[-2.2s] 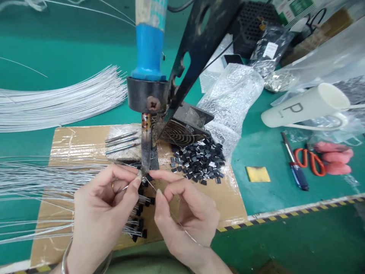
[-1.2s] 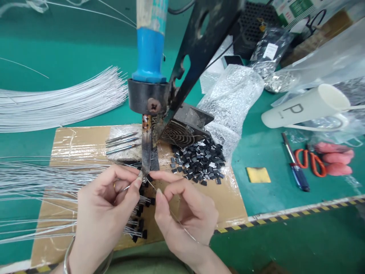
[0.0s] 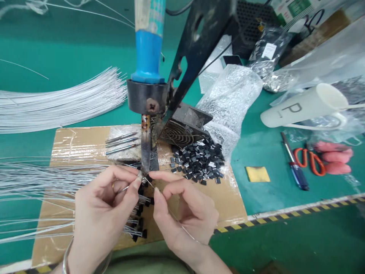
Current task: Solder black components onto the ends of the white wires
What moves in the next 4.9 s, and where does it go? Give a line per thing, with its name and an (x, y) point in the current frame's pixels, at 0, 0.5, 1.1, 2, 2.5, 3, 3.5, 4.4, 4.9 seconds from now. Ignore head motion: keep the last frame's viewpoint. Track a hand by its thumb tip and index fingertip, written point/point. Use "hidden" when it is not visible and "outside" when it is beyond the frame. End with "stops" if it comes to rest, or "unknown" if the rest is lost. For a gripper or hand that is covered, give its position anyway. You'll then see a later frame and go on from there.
bundle of white wires with black ends: (60, 183) (60, 183) (60, 183) (60, 183) (60, 183) (60, 183) (60, 183) (29, 192) outside
white wire pair with black component: (71, 198) (72, 198) (74, 197) (72, 197) (73, 199) (73, 201) (75, 210) hidden hidden
left hand: (138, 180)/(138, 185) (140, 181)/(139, 184) (139, 179)/(138, 184) (138, 179)/(137, 183) (140, 179)/(138, 184) (141, 183)/(137, 188) (135, 199)/(132, 206) (106, 192)/(104, 166) (123, 186)/(116, 175)
right hand: (156, 194)/(160, 207) (157, 193)/(161, 206) (157, 192)/(160, 204) (156, 194)/(160, 205) (157, 192)/(160, 204) (157, 196)/(162, 208) (154, 192)/(150, 205) (174, 199)/(154, 194) (203, 190)/(188, 192)

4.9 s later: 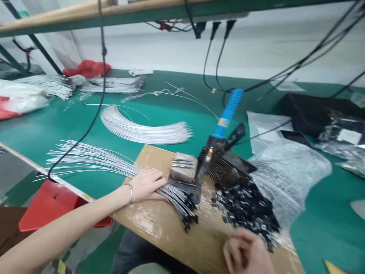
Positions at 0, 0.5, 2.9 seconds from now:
bundle of white wires with black ends: (117, 164) (113, 163) outside
left hand: (168, 195)/(165, 184) (163, 222)/(170, 183) outside

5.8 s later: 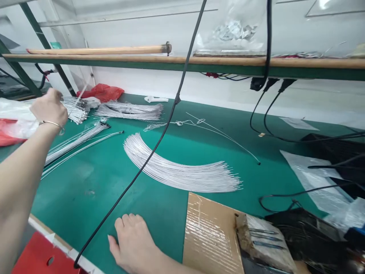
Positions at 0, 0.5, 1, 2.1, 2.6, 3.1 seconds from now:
bundle of white wires with black ends: (66, 147) (66, 147) (66, 147) (70, 145) (51, 154) (51, 154)
white wire pair with black component: (80, 151) (80, 151) (80, 151) (106, 149) (88, 160) (72, 141)

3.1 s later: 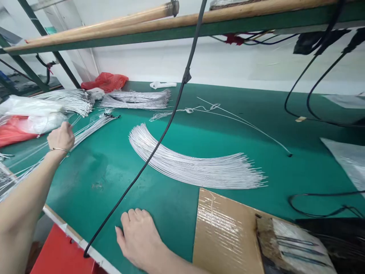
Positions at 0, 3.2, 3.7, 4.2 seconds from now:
white wire pair with black component: (244, 122) (247, 106) (234, 99) outside
left hand: (79, 134)/(73, 129) (285, 141)/(289, 130) (276, 118)/(277, 106) unknown

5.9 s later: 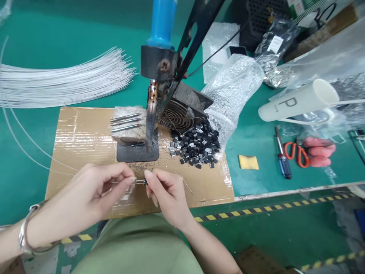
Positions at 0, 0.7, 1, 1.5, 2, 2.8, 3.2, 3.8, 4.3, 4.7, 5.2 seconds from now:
white wire pair with black component: (43, 158) (43, 158) (44, 174) (50, 169) (51, 166) (49, 162) (47, 162) (62, 164) (60, 178) (55, 172) (51, 167)
left hand: (133, 182)/(131, 188) (141, 165)/(136, 179) (141, 158)/(138, 171) (142, 154)/(140, 168) (141, 152)/(142, 164) (143, 149)/(143, 163) (142, 151)/(142, 163) (138, 159)/(138, 162) (144, 176)/(148, 169) (145, 166)/(141, 180) (142, 158)/(142, 169)
right hand: (145, 173)/(150, 198) (147, 162)/(148, 183) (150, 155)/(149, 177) (150, 149)/(148, 171) (151, 145)/(149, 167) (153, 147)/(148, 166) (152, 148)/(147, 167) (170, 167)/(166, 177) (165, 174)/(163, 189) (154, 165)/(151, 186) (150, 152)/(148, 174)

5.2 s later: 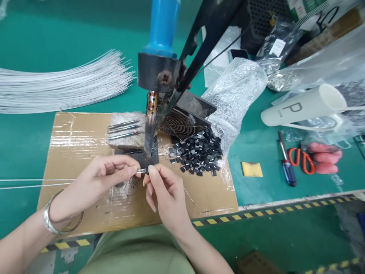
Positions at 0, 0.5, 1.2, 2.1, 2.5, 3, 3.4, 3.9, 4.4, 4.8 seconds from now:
white wire pair with black component: (40, 183) (37, 179) (36, 177) (32, 177) (28, 178) (30, 179) (30, 178) (34, 185) (35, 202) (39, 205)
right hand: (149, 163)/(147, 185) (149, 158)/(147, 180) (151, 156)/(147, 178) (152, 156)/(148, 178) (151, 157)/(147, 179) (150, 162)/(146, 182) (149, 162)/(146, 182) (148, 162)/(149, 187) (146, 164)/(146, 188) (145, 170)/(148, 188)

